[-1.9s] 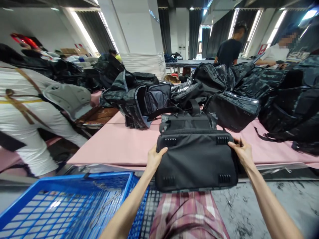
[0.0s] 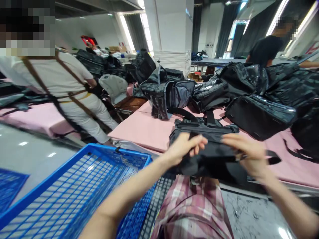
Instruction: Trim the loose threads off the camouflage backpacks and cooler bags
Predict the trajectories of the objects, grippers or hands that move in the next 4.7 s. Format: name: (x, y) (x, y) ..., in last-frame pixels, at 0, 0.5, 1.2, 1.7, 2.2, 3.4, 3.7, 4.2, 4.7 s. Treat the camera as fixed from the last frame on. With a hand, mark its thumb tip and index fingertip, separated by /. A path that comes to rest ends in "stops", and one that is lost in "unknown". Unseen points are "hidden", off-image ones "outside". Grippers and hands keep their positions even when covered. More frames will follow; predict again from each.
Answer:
small thread snips: (240, 157) (229, 154) (226, 157) (226, 163) (235, 150) (223, 154) (224, 154) (224, 155) (240, 151)
left hand: (202, 134)/(203, 141) (210, 154)/(207, 157) (218, 154)/(216, 157) (215, 155)/(212, 160) (211, 147)/(209, 150) (217, 151)/(215, 153) (219, 153)/(216, 154) (219, 155)/(217, 157) (218, 153)/(216, 155)
right hand: (226, 151)/(216, 148) (223, 152)/(220, 143) (229, 161)/(227, 157) (225, 159)/(219, 155) (230, 151)/(230, 146) (230, 157)/(227, 153) (230, 158)/(228, 154) (231, 159)/(228, 156) (234, 152)/(232, 145)

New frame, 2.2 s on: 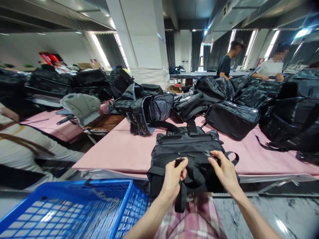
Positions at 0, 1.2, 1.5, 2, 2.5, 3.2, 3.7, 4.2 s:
small thread snips: (212, 157) (201, 163) (202, 164) (202, 164) (215, 157) (198, 166) (208, 157) (197, 164)
left hand: (188, 159)/(188, 162) (194, 162)/(194, 164) (196, 164)/(195, 165) (197, 166)/(196, 167) (195, 164)/(195, 166) (195, 171)/(194, 171) (186, 161)/(188, 163) (187, 165)/(191, 163)
right hand: (208, 159)/(208, 153) (207, 165)/(204, 162) (207, 166)/(205, 163) (208, 167)/(206, 164) (210, 159)/(209, 152) (196, 166)/(191, 168) (204, 160)/(205, 154) (201, 166)/(198, 161)

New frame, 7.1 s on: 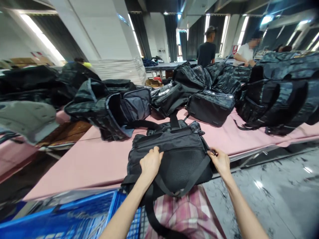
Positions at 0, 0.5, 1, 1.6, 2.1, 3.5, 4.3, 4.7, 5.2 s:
black and camouflage cooler backpack: (169, 159) (169, 160) (168, 163) (169, 161) (169, 162) (164, 161) (164, 165) (168, 165) (170, 166)
small thread snips: (214, 153) (218, 151) (222, 150) (217, 150) (216, 150) (173, 181) (208, 156) (216, 160) (214, 178)
left hand: (162, 152)/(157, 150) (164, 153)/(158, 154) (149, 155)/(150, 153) (147, 153)/(148, 154) (147, 153)/(148, 154) (206, 165)/(205, 169) (202, 183)/(202, 165) (204, 181)/(203, 165) (204, 178)/(204, 164)
right hand: (208, 149)/(210, 146) (216, 176)/(211, 172) (221, 152)/(220, 149) (215, 152)/(213, 149) (216, 151)/(213, 149) (192, 158)/(187, 152) (208, 157)/(208, 155) (217, 163)/(215, 162) (214, 179)/(212, 177)

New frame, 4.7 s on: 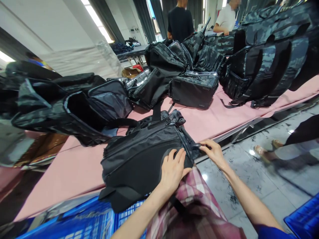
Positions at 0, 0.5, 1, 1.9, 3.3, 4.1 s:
small thread snips: (199, 145) (198, 162) (198, 162) (198, 161) (197, 163) (197, 163)
right hand: (199, 148)/(198, 147) (199, 164)/(197, 162) (199, 163)/(196, 161) (198, 162)/(196, 161) (197, 163)/(195, 162) (195, 164)/(194, 163)

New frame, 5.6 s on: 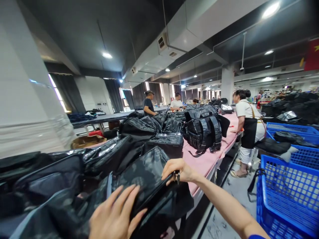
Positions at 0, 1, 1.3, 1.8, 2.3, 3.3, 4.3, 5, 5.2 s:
black and camouflage cooler backpack: (132, 196) (133, 197) (130, 199) (128, 200) (127, 201) (123, 204) (117, 207) (110, 227) outside
small thread snips: (177, 177) (179, 172) (178, 169) (178, 168) (175, 170) (166, 179) (158, 183) (165, 171) (168, 170)
right hand: (166, 187)/(163, 182) (181, 171)/(181, 170) (177, 169)/(177, 169) (177, 168)/(177, 168) (175, 169)/(175, 169) (164, 180)/(163, 179) (158, 186)/(157, 188) (162, 174)/(161, 173) (159, 176)/(158, 165)

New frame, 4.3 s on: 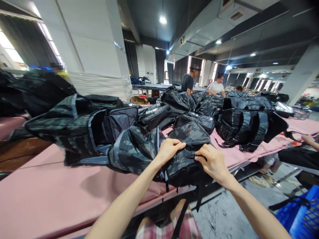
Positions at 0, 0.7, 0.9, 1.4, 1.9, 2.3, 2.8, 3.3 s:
black and camouflage cooler backpack: (164, 155) (159, 166) (160, 186) (151, 234) (155, 238) outside stops
small thread snips: (198, 155) (207, 149) (211, 149) (197, 179) (203, 197) (186, 202) (184, 199) hidden
left hand: (185, 144)/(181, 151) (159, 160)/(157, 166) (160, 205)/(163, 205) outside/(173, 207) (161, 238)/outside outside stops
right hand: (197, 157)/(196, 158) (204, 150)/(203, 149) (201, 150)/(201, 140) (186, 190)/(188, 195) (198, 213)/(194, 194) (184, 201)/(187, 198) (184, 198)/(189, 199) (185, 200)/(186, 207)

